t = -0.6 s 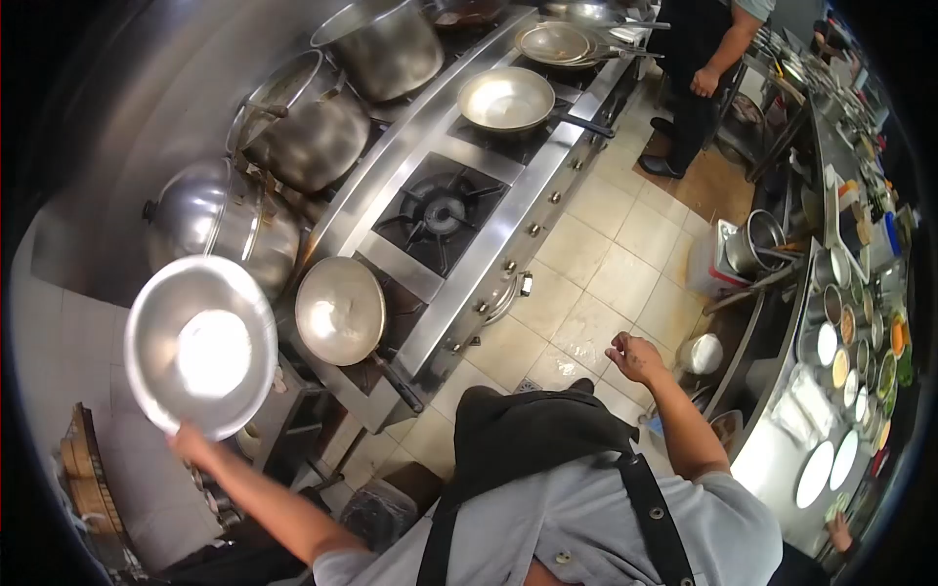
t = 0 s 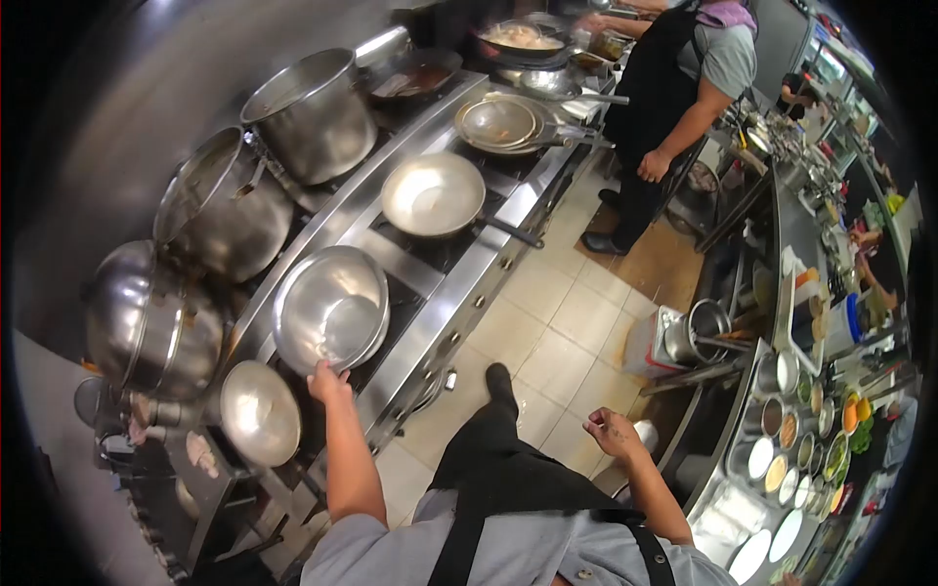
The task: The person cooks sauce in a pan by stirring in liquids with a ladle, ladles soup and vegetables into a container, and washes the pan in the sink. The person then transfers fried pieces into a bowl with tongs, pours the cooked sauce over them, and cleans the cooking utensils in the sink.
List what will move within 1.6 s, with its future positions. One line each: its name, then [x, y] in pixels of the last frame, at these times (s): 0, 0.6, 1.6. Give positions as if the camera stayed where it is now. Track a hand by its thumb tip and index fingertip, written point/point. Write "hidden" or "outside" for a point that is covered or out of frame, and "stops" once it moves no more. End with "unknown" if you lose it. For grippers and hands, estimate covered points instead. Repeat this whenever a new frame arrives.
stainless steel mixing bowl: [331, 309] [355, 225] [359, 246]
round mesh strainer with handle: [500, 122] [500, 122] [340, 199]
left hand: [325, 357]/[320, 360] [346, 334]/[359, 341] [539, 419]/[545, 422]
right hand: [585, 421]/[594, 417] [596, 139]/[606, 132] [506, 193]/[504, 194]

